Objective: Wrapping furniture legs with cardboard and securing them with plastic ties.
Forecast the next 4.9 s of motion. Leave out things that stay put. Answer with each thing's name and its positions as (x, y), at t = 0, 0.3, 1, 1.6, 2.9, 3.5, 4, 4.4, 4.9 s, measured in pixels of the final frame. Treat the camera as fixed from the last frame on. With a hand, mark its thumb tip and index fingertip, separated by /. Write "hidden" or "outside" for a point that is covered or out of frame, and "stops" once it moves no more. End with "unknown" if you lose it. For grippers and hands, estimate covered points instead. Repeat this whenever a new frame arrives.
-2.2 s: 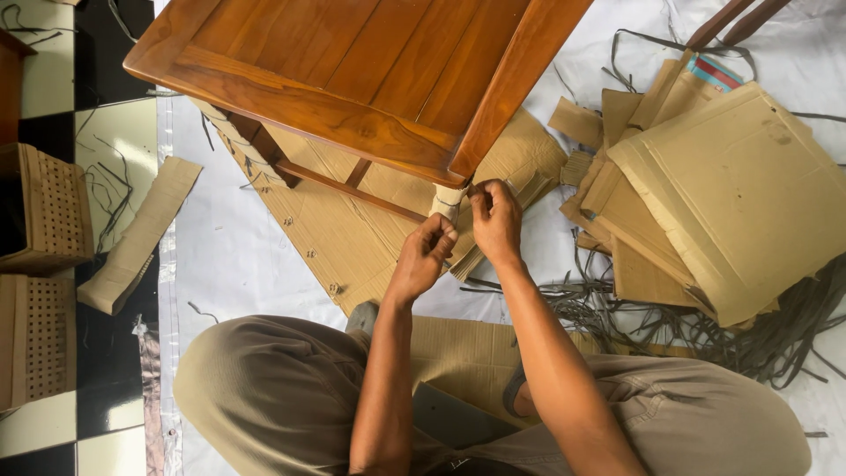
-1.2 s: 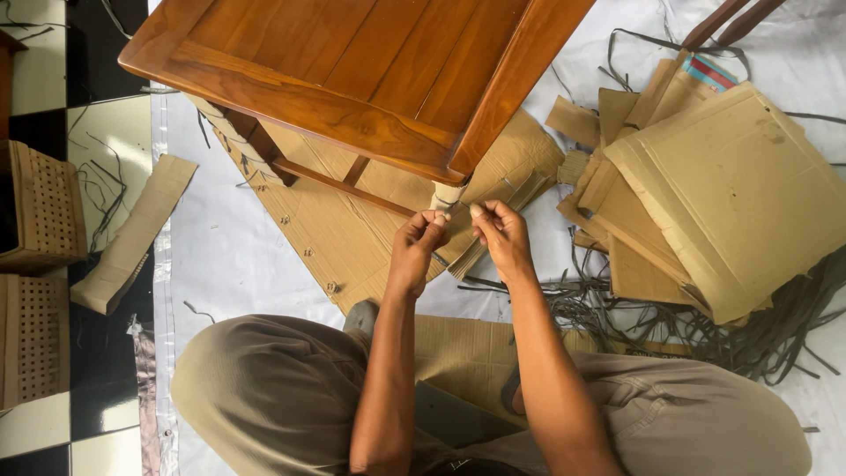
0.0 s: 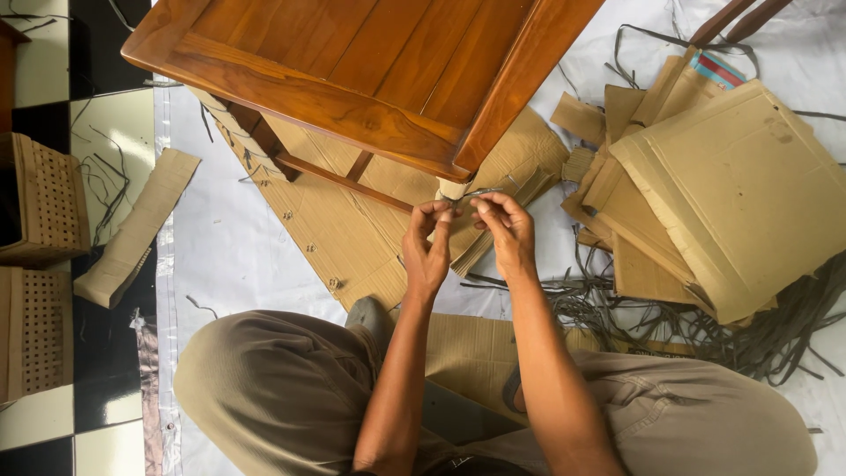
right hand: (478, 205)/(480, 195) (468, 202)/(472, 196) (471, 209)/(464, 212) (469, 209)/(463, 213) (464, 210)/(468, 208) (464, 203)/(466, 201) (461, 209)/(456, 203) stops

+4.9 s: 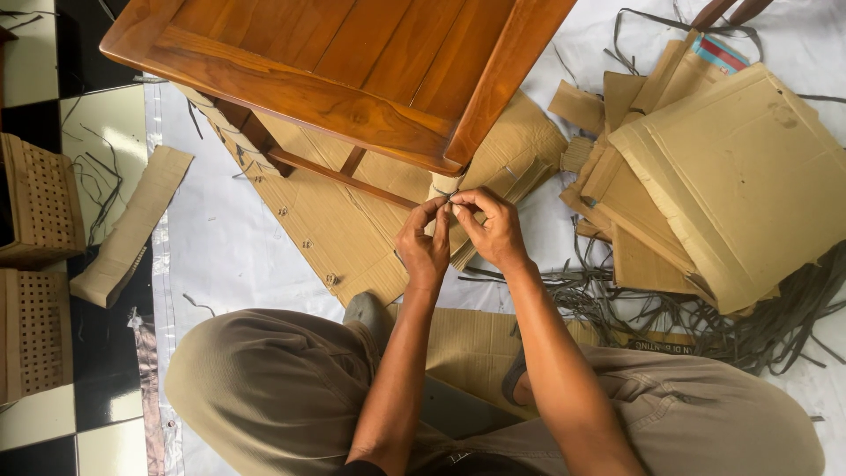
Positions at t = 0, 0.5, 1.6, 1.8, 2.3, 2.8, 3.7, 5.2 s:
left hand: (444, 206)/(446, 200) (434, 201)/(439, 197) (450, 202)/(448, 201) (454, 203)/(449, 204) (456, 198)/(447, 200) (456, 199)/(446, 200) (455, 209)/(443, 211) (505, 260)/(503, 258)
right hand: (457, 207)/(452, 202) (466, 198)/(465, 195) (468, 201)/(470, 195) (464, 203)/(467, 197) (469, 205)/(468, 198) (469, 202)/(467, 197) (486, 205)/(488, 198) (499, 231)/(500, 227)

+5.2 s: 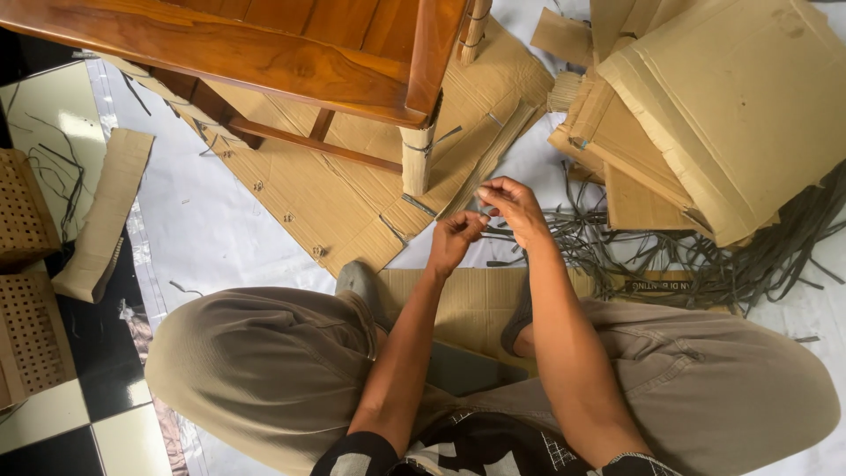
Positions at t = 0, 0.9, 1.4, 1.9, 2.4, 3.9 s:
dark plastic tie strip: (481, 212) (420, 130) (413, 146) (416, 185) (417, 194) (408, 176)
left hand: (486, 220)/(485, 219) (387, 138)/(389, 120) (385, 157)/(386, 159) (411, 184)/(412, 187) (422, 182)/(421, 183) (404, 183)/(411, 185)
right hand: (476, 191)/(478, 187) (444, 139)/(441, 146) (444, 154)/(441, 157) (430, 187)/(429, 189) (423, 206)/(421, 206) (415, 189)/(415, 191)

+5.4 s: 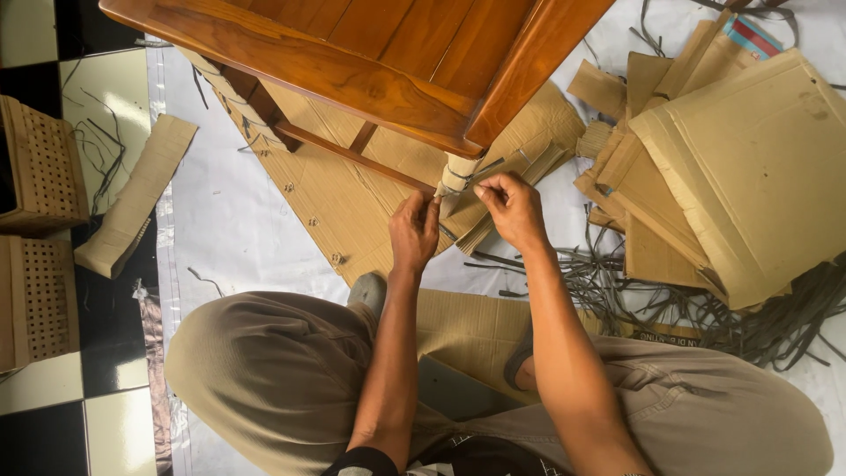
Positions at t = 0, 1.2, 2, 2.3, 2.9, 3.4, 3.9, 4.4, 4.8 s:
left hand: (439, 198)/(437, 208) (457, 207)/(451, 210) (452, 195)/(452, 200) (456, 196)/(455, 199) (448, 198)/(449, 195) (450, 193)/(446, 191) (443, 181)/(442, 186) (455, 190)/(452, 184) (467, 201)/(454, 201)
right hand: (478, 192)/(480, 189) (459, 204)/(449, 195) (460, 202)/(461, 198) (459, 201)/(459, 197) (459, 209)/(454, 198) (460, 206)/(462, 196) (477, 201)/(478, 204) (480, 203)/(480, 205) (461, 225)/(462, 225)

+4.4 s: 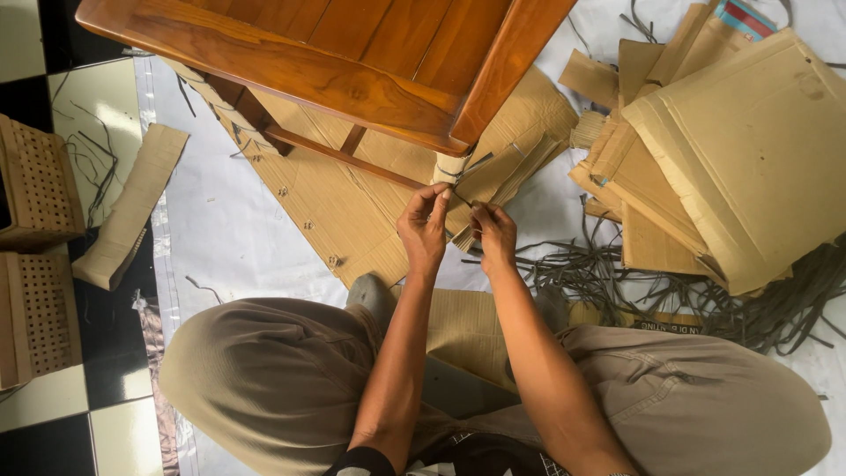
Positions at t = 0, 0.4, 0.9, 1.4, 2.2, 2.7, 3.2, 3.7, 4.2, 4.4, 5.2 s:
dark plastic tie strip: hidden hidden (481, 259) (496, 257) (478, 251) (533, 233) (464, 178) (455, 201) (447, 227) (444, 229) (439, 225)
left hand: (447, 193)/(444, 186) (460, 204)/(448, 203) (459, 194)/(449, 207) (475, 246)/(468, 255) (480, 247)/(478, 250) (438, 223)/(439, 223) (438, 172)/(449, 163) (427, 204)/(427, 206) (441, 218)/(442, 221) (445, 219)/(444, 222) (451, 226)/(448, 227)
right hand: (474, 204)/(474, 206) (457, 227)/(458, 227) (481, 246)/(483, 243) (520, 264)/(518, 254) (485, 260)/(487, 257) (530, 242)/(531, 243) (478, 181)/(477, 173) (481, 191)/(478, 190) (461, 227)/(457, 226) (447, 234)/(443, 234) (445, 221)/(446, 215)

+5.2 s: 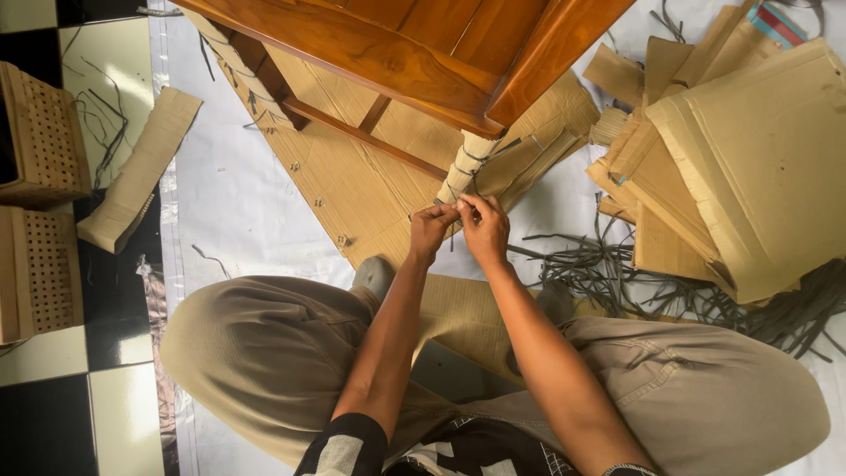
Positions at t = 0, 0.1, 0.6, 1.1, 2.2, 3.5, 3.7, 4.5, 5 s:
dark plastic tie strip: (452, 208) (455, 208) (456, 208) (458, 204) (455, 193) stops
left hand: (465, 210)/(461, 211) (466, 212)/(463, 212) (457, 212)/(458, 206) (460, 213)/(456, 212) (455, 203)/(455, 193) (441, 192)/(434, 201) (441, 193)/(435, 200) (459, 212)/(464, 207) (459, 194)/(457, 201)
right hand: (460, 204)/(460, 198) (456, 202)/(458, 196) (460, 196)/(457, 199) (470, 204)/(456, 196) (465, 203)/(459, 196) (480, 194)/(484, 194) (480, 196)/(486, 196) (466, 200)/(464, 191) (465, 202)/(460, 196)

